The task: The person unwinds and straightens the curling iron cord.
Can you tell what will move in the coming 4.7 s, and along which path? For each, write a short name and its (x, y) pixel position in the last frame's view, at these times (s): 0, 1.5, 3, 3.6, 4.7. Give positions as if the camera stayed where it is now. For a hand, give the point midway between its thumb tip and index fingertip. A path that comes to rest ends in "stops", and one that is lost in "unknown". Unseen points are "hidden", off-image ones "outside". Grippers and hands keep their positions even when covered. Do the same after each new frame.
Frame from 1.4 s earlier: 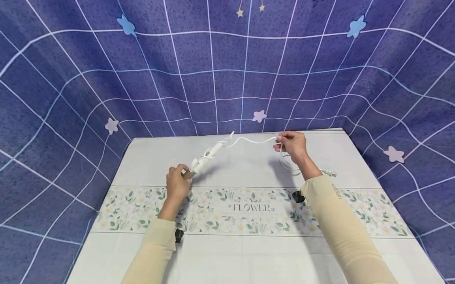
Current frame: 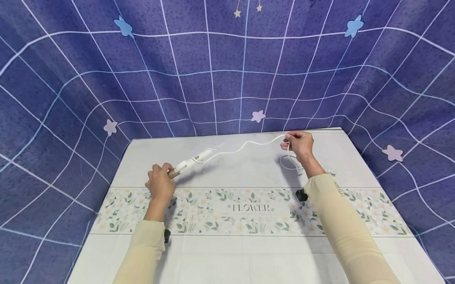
white curling iron with cord: (192, 162) (193, 145) (203, 147) (208, 148) (198, 156)
left hand: (167, 174) (174, 161) (184, 162) (189, 161) (180, 169)
right hand: (281, 135) (264, 151) (229, 155) (226, 167) (253, 131)

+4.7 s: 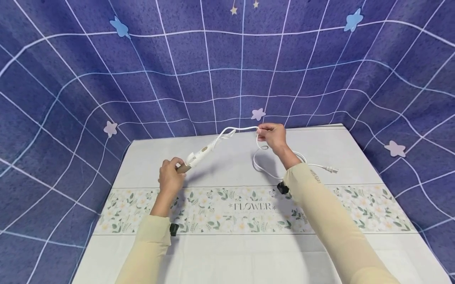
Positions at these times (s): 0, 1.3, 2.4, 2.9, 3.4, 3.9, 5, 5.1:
white curling iron with cord: (198, 156) (173, 165) (149, 159) (148, 164) (146, 171) (143, 176) (142, 180) (142, 180)
left hand: (180, 169) (152, 175) (136, 178) (133, 185) (130, 191) (128, 195) (126, 199) (126, 199)
right hand: (252, 129) (273, 125) (273, 132) (266, 139) (259, 146) (255, 151) (259, 149) (261, 149)

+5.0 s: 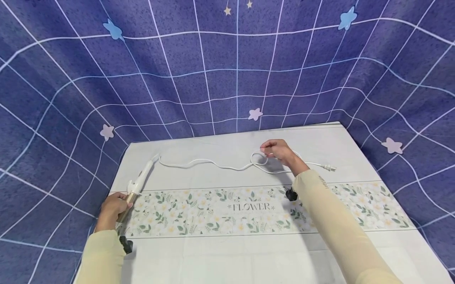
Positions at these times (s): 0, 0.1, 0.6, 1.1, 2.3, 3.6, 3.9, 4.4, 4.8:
left hand: (123, 202) (123, 202) (122, 201) (123, 199) (125, 189) stops
right hand: (257, 149) (259, 149) (269, 149) (278, 148) (305, 150) (309, 167) (309, 170) (309, 166) (314, 162)

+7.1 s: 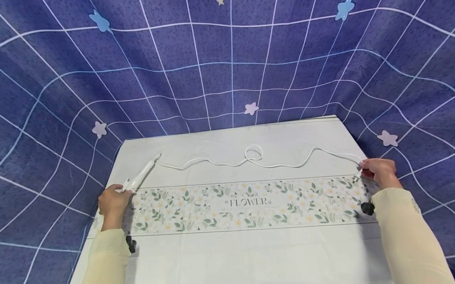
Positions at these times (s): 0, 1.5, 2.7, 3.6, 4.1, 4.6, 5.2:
right hand: (357, 165) (315, 152) (309, 146) (335, 140) (329, 143) (327, 143) (335, 144)

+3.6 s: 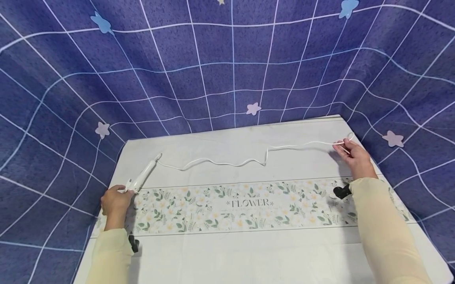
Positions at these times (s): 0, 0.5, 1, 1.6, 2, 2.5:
right hand: (339, 140) (332, 144) (330, 144) (338, 145) (344, 145) (347, 145)

